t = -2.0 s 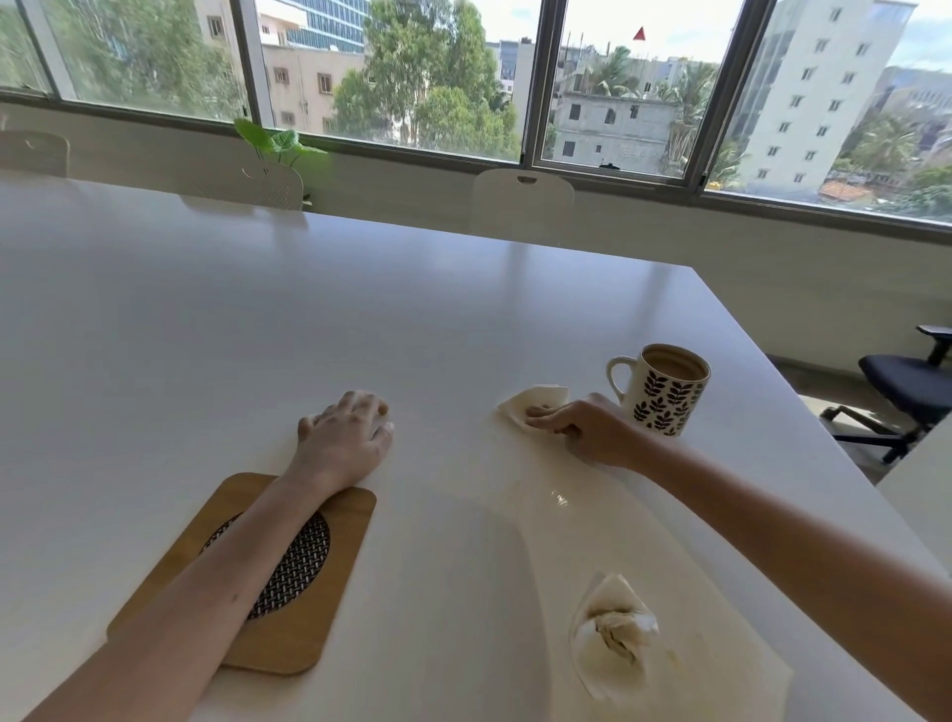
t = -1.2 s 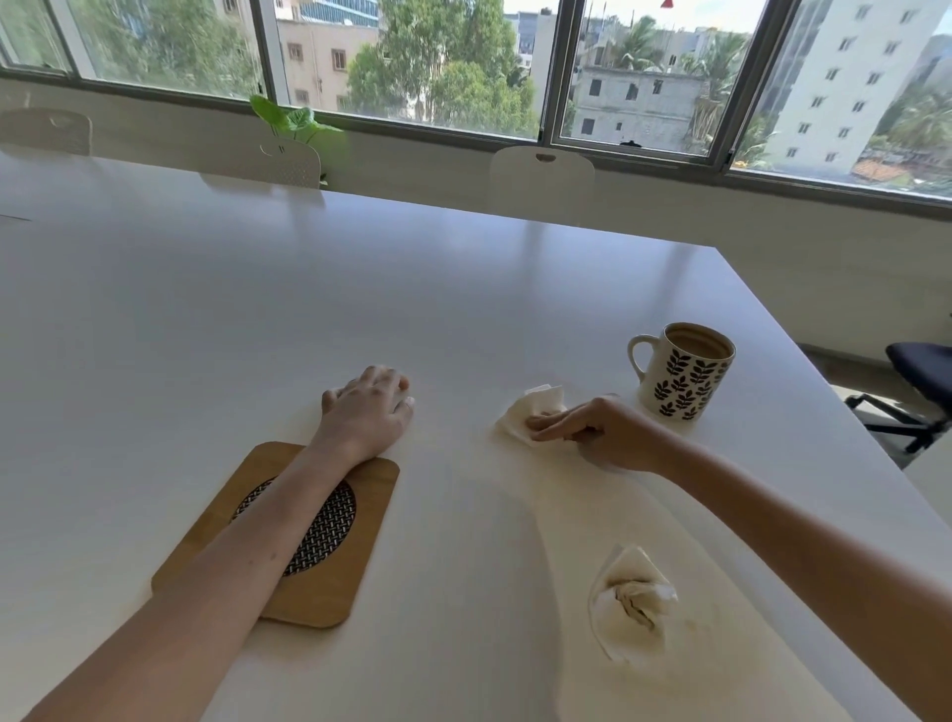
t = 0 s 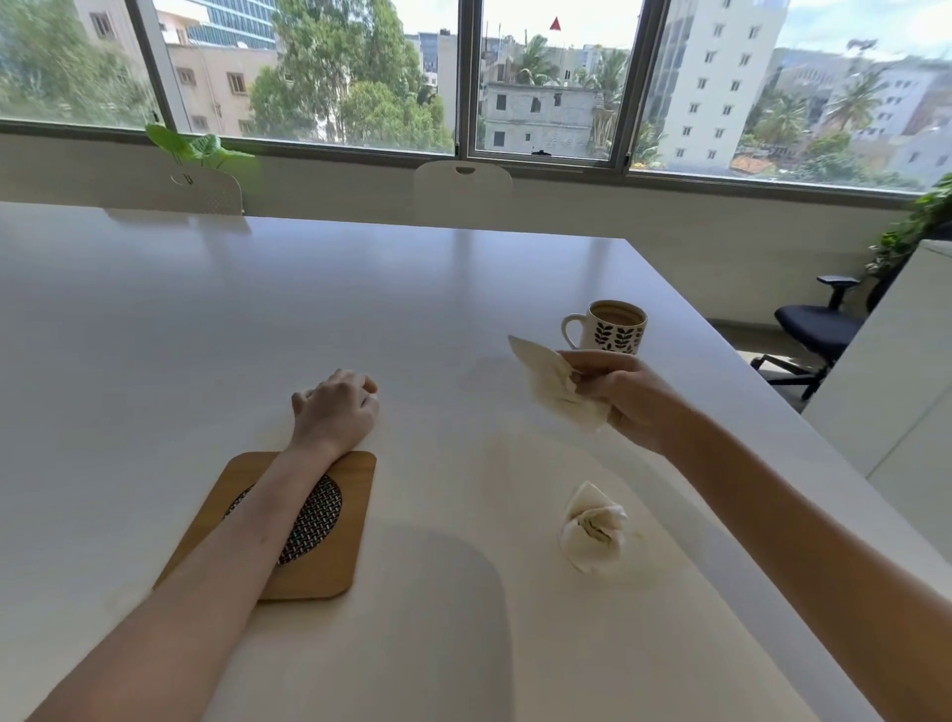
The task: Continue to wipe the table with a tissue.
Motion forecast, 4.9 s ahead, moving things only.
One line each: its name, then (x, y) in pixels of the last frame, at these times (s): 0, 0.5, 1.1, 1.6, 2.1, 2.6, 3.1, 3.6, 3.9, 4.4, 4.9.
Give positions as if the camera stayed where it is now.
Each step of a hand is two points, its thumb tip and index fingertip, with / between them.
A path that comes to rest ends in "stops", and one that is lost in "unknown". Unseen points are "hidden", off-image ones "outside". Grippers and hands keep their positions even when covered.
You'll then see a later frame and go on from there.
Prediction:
stained white tissue: (556, 381) (684, 412) (720, 450) (685, 484) (672, 491) (570, 543) (615, 459) (626, 435) (606, 444) (511, 485) (578, 462)
crumpled stained tissue wad: (593, 529) (593, 529) (597, 532) (459, 392) (431, 381) (445, 392) (431, 390) stops
left hand: (368, 392)/(373, 388) (587, 487)/(575, 449) (614, 527)/(624, 513) (462, 406)/(473, 392) (434, 386)/(432, 370) (445, 396)/(447, 383) (430, 393)/(432, 380) (433, 394)/(431, 379) (437, 395)/(437, 382) (437, 403)/(434, 388) (434, 407)/(433, 386)
right hand: (574, 399)/(545, 361) (705, 429)/(682, 387) (741, 467)/(724, 423) (686, 519)/(667, 502) (684, 520)/(645, 491) (577, 588)/(537, 543) (625, 457)/(634, 446) (647, 444)/(624, 445) (621, 455)/(593, 450) (535, 487)/(519, 506) (590, 448)/(569, 425)

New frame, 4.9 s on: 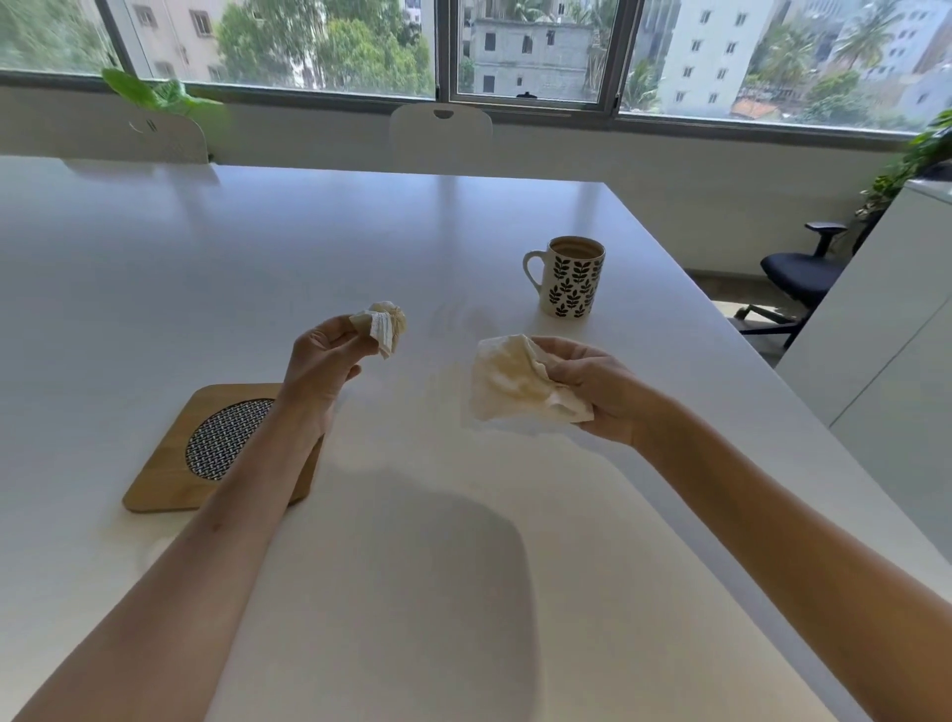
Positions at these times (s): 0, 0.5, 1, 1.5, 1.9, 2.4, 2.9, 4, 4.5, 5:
stained white tissue: (522, 381) (481, 339) (438, 365) (459, 467) (591, 471) (624, 397) (620, 375) (505, 339) (396, 392) (503, 475)
left hand: (386, 333)/(382, 313) (385, 333)/(382, 317) (382, 330)/(381, 314) (382, 338)/(381, 321) (379, 345)/(377, 328) (379, 353)/(379, 330) (385, 352)/(386, 334) (384, 341)/(382, 325) (370, 330)/(368, 320) (374, 334)/(370, 318)
right hand: (534, 368)/(513, 347) (500, 340)/(498, 356) (462, 369)/(456, 376) (495, 454)/(491, 460) (595, 430)/(602, 443) (644, 377)/(630, 383) (650, 388)/(632, 383) (508, 337)/(514, 354) (427, 388)/(398, 392) (533, 494)/(496, 513)

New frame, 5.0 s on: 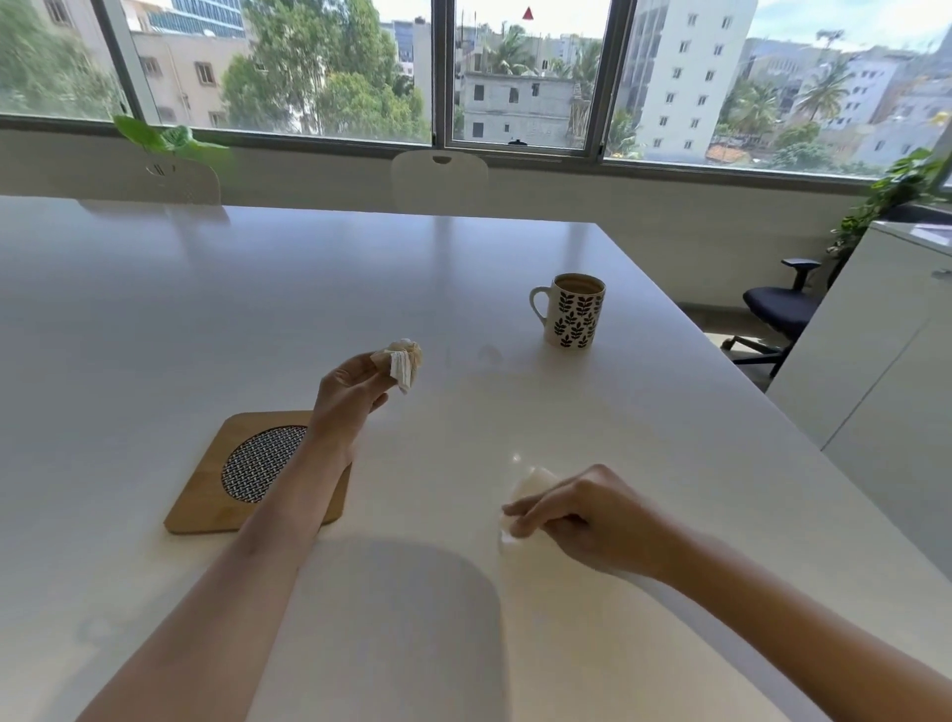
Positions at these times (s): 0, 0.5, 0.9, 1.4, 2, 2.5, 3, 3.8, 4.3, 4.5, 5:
stained white tissue: (527, 494) (591, 409) (470, 491) (613, 411) (502, 504) (645, 437) (581, 489) (585, 402) (500, 402) (463, 446) (543, 407)
right hand: (555, 513)/(522, 530) (607, 416)/(592, 411) (508, 498)/(474, 501) (628, 416)/(617, 413) (521, 530)/(481, 529) (665, 447)/(644, 442) (574, 509)/(562, 514) (601, 408)/(585, 401) (523, 407)/(499, 402) (485, 458)/(454, 465) (562, 413)/(540, 409)

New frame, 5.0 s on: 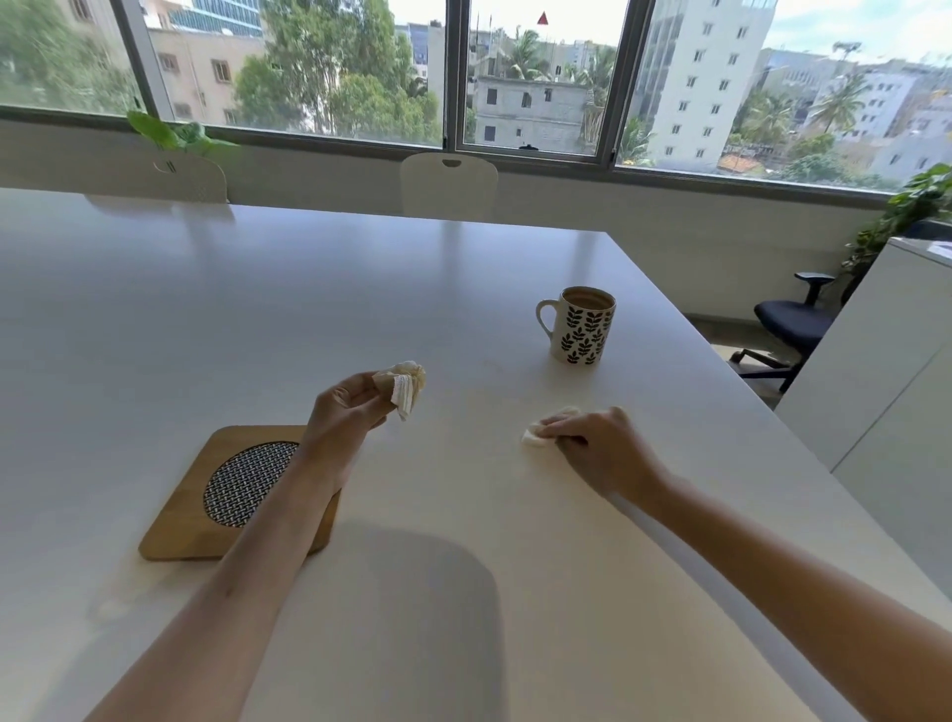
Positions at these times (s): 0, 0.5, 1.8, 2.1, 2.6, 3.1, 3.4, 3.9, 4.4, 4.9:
stained white tissue: (544, 429) (486, 380) (434, 378) (440, 425) (549, 492) (641, 436) (494, 467) (566, 504) (609, 419) (440, 450)
right hand: (564, 436)/(541, 431) (507, 382)/(488, 378) (466, 378)/(438, 376) (469, 435)/(434, 445) (592, 509)/(558, 520) (667, 432)/(638, 431) (529, 473)/(494, 472) (596, 524)/(568, 521) (627, 423)/(608, 414) (465, 458)/(431, 454)

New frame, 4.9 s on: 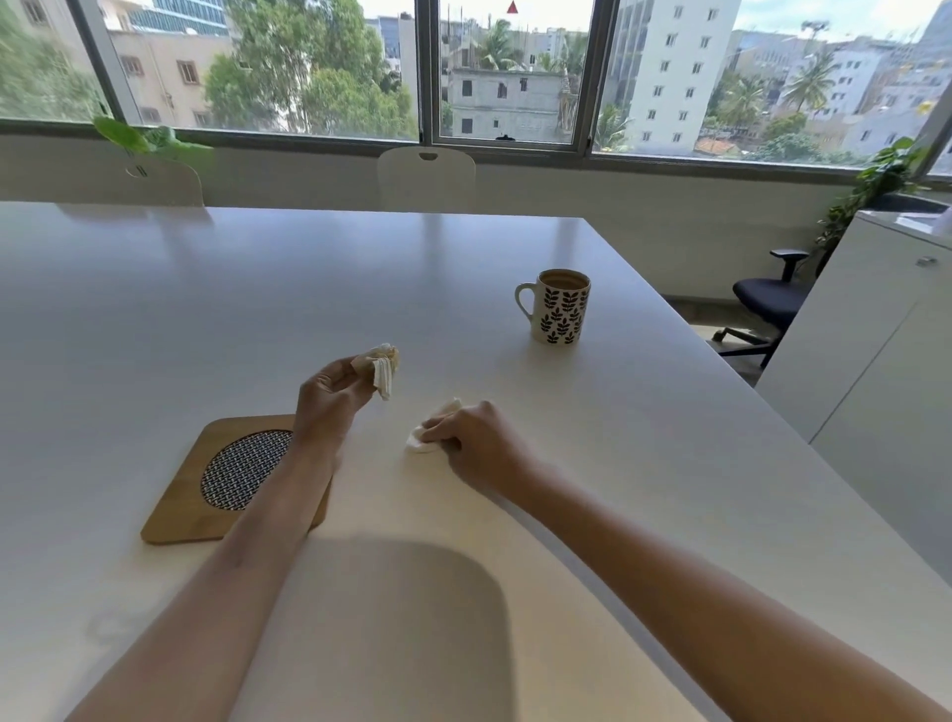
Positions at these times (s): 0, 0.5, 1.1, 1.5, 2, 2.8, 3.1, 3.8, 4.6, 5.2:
stained white tissue: (428, 430) (475, 375) (458, 352) (406, 391) (563, 381) (454, 486) (578, 457) (503, 485) (505, 450) (508, 469)
crumpled stained tissue wad: (382, 368) (379, 369) (381, 365) (381, 366) (379, 369) (383, 369) (386, 372) (389, 373) (458, 405) (507, 434)
left hand: (384, 372)/(380, 353) (380, 372)/(380, 354) (382, 366)/(384, 350) (379, 368)/(378, 353) (379, 371)/(380, 356) (381, 373)/(379, 355) (385, 372)/(382, 356) (388, 375)/(385, 358) (450, 407)/(453, 386) (459, 467)/(490, 432)
right hand: (452, 436)/(419, 434) (498, 372)/(478, 366) (472, 353)/(462, 354) (432, 400)/(398, 402) (586, 385)/(570, 379) (484, 506)/(442, 504) (603, 472)/(574, 463) (516, 500)/(511, 503) (509, 450)/(498, 432) (525, 414)/(506, 415)

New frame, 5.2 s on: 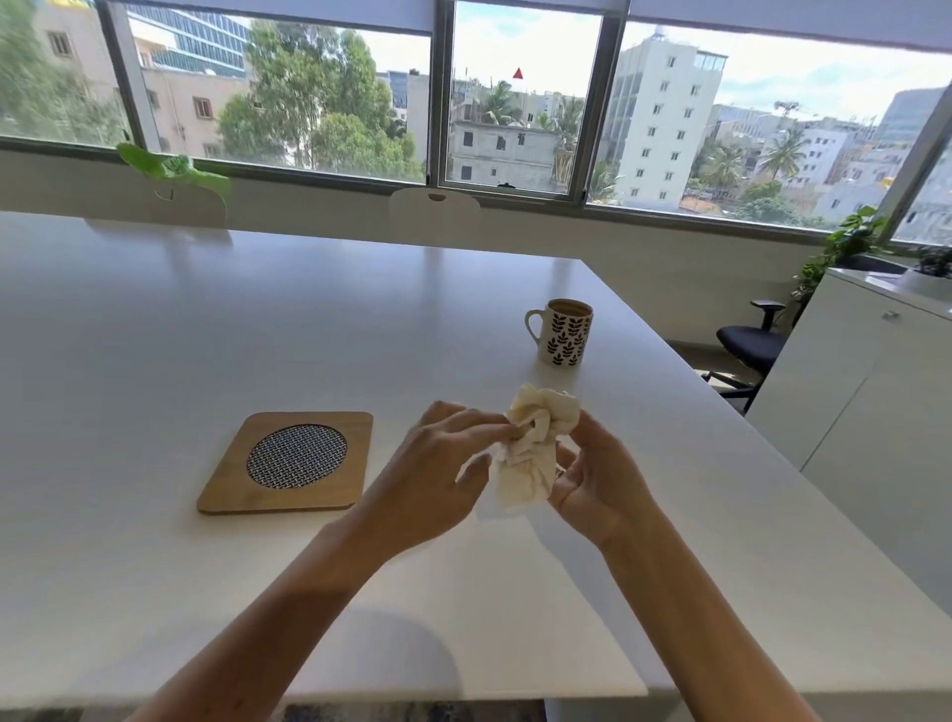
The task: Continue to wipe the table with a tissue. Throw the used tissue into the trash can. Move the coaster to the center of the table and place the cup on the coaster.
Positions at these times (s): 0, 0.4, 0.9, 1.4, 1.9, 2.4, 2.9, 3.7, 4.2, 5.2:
stained white tissue: (533, 454) (554, 449) (597, 475) (858, 530) outside outside outside hidden hidden hidden
left hand: (491, 451)/(519, 421) (468, 416)/(495, 406) (586, 462)/(597, 449) (847, 526)/(848, 516) outside outside outside outside outside (417, 443)/(435, 439)
right hand: (549, 407)/(530, 409) (545, 455)/(560, 425) (608, 478)/(599, 449) (851, 509)/(860, 504) outside outside outside outside outside (544, 462)/(536, 458)

